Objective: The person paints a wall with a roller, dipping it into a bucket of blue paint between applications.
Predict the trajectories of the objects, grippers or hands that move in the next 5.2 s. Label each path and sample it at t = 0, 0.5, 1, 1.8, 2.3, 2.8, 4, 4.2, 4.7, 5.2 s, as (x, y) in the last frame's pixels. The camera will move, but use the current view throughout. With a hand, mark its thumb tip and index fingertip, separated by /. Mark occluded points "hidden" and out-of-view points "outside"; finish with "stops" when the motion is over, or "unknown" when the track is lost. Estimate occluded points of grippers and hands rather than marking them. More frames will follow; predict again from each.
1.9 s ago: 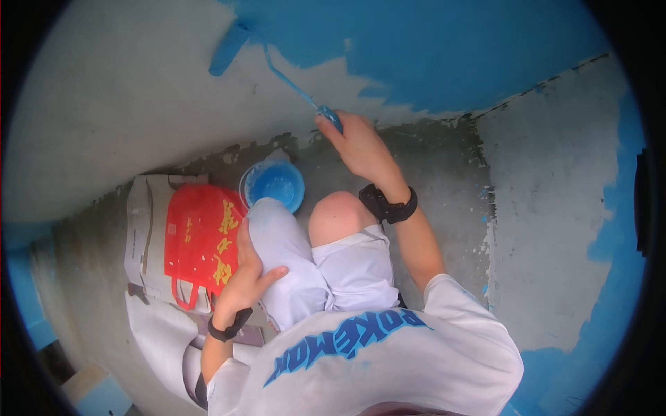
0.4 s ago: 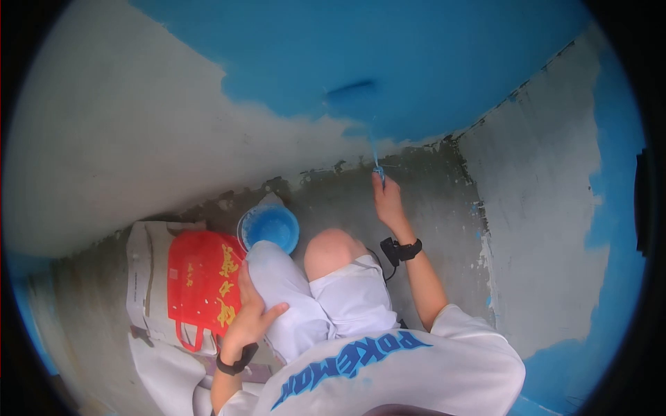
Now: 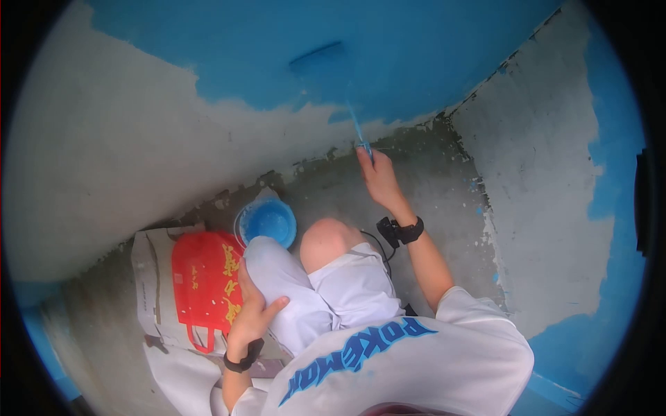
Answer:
small blue paint roller: (347, 96) (344, 106) (345, 104) (346, 118) (344, 97) (341, 121) (308, 119) (319, 125) (306, 122) (306, 107)
right hand: (361, 149)/(364, 162) (354, 155)/(356, 173) (353, 154)/(356, 175) (357, 163)/(361, 181) (357, 157)/(356, 165) (356, 172)/(358, 175) (338, 167)/(343, 169) (345, 172)/(350, 176) (337, 170)/(342, 173) (338, 156)/(346, 164)

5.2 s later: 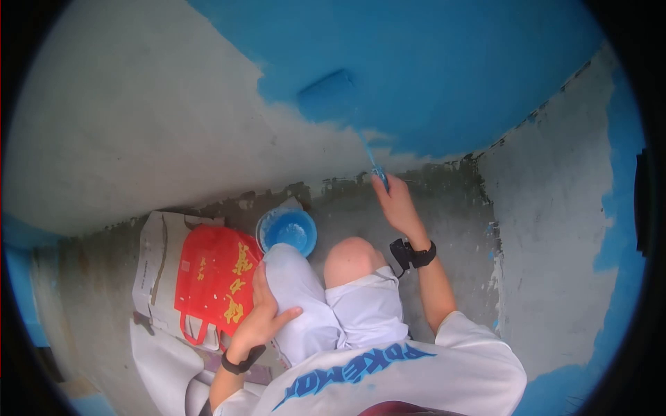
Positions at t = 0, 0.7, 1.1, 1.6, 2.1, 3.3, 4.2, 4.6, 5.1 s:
small blue paint roller: (354, 125) (358, 139) (349, 126) (422, 146) (514, 72) (479, 75) (476, 68) (480, 62) (430, 126)
right hand: (376, 176)/(381, 185) (377, 188)/(382, 199) (370, 176)/(375, 184) (424, 200)/(426, 214) (494, 117)/(496, 140) (456, 119)/(453, 144) (457, 120)/(458, 143) (465, 115)/(468, 143) (421, 172)/(422, 192)

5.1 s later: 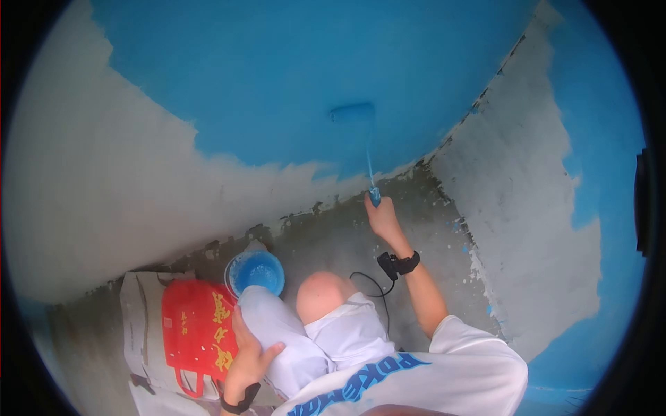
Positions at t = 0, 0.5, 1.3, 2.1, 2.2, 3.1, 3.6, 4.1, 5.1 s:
small blue paint roller: (368, 148) (339, 199) (348, 180) (312, 229) (300, 242) (270, 276) (274, 276) stops
left hand: (282, 346)/(236, 309) (287, 357)/(240, 326) (292, 365)/(239, 333) (212, 307)/(206, 299) (215, 297)/(209, 292) (243, 286)/(240, 286) (241, 283)/(238, 284) (231, 287)/(229, 288) (227, 287)/(224, 289)
right hand: (367, 194)/(373, 213) (346, 237)/(352, 249) (349, 218)/(355, 231) (345, 259)/(358, 265) (339, 264)/(354, 266) (296, 277)/(294, 275) (294, 282)/(295, 281) (325, 289)/(331, 288) (322, 288)/(323, 285)

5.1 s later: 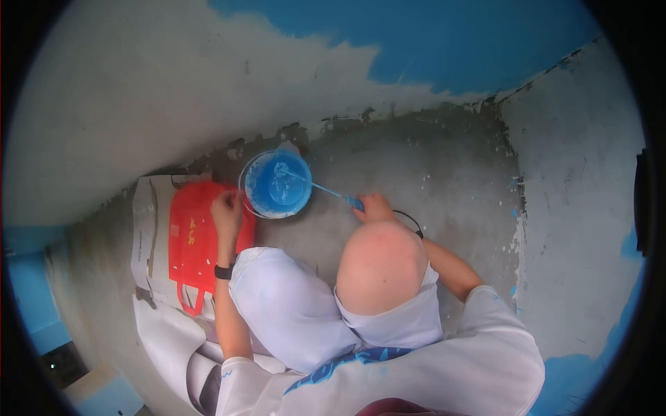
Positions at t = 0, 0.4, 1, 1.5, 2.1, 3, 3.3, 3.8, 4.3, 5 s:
small blue paint roller: (308, 183) (308, 185) (310, 191) (306, 183) (309, 194) (309, 191) (307, 191) (375, 115) (411, 88) (426, 93)
left hand: (241, 191)/(239, 195) (243, 193)/(240, 196) (241, 194)/(239, 197) (241, 198)/(239, 200) (241, 196)/(239, 199) (242, 204)/(239, 205) (242, 206)/(240, 207) (224, 230)/(224, 223) (297, 318)/(251, 254) (290, 316)/(238, 256)
right hand: (357, 211)/(359, 207) (353, 214)/(355, 210) (353, 216)/(355, 213) (350, 213)/(353, 211) (352, 219)/(356, 217) (353, 220)/(356, 218) (354, 219)/(357, 218) (390, 178)/(394, 193) (401, 148)/(410, 169) (451, 147)/(456, 153)

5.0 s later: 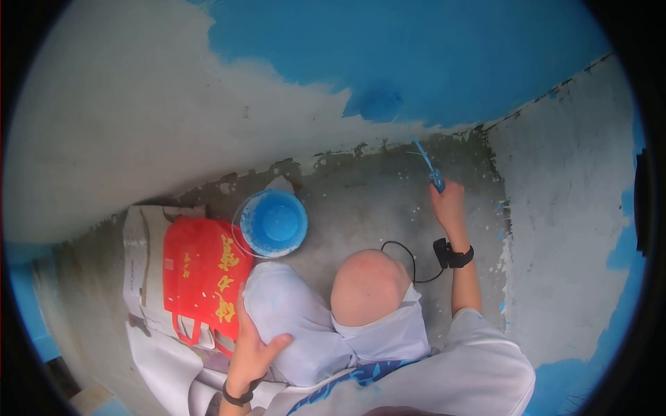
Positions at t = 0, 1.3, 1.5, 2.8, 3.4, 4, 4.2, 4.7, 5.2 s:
small blue paint roller: (410, 135) (415, 125) (408, 126) (339, 112) (258, 48) (342, 132) (323, 110) (234, 50) (320, 124)
right hand: (433, 183)/(438, 187) (448, 175)/(453, 173) (434, 179)/(441, 179) (354, 167)/(363, 167) (291, 123)/(309, 127) (360, 183)/(367, 185) (349, 168)/(359, 170) (270, 130)/(296, 148) (344, 170)/(354, 181)

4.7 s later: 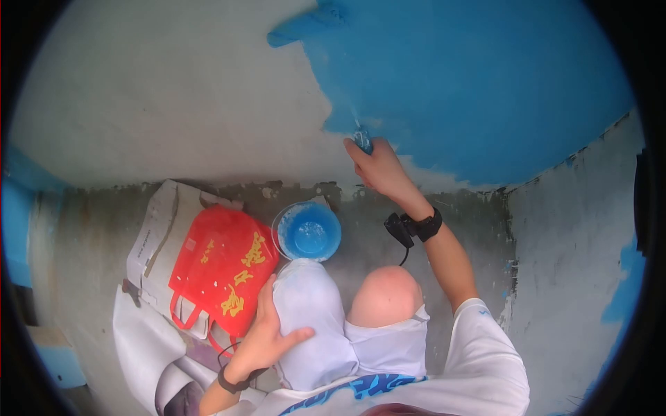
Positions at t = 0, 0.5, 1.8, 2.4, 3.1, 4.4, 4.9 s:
small blue paint roller: (337, 69) (372, 155) (366, 149) (441, 175) (430, 169) (410, 166) (402, 169)
right hand: (348, 144)/(364, 166) (384, 200)/(389, 212) (404, 187)/(420, 189) (445, 225)/(442, 239) (459, 202)/(459, 218) (417, 216)/(418, 226) (412, 219)/(415, 232)

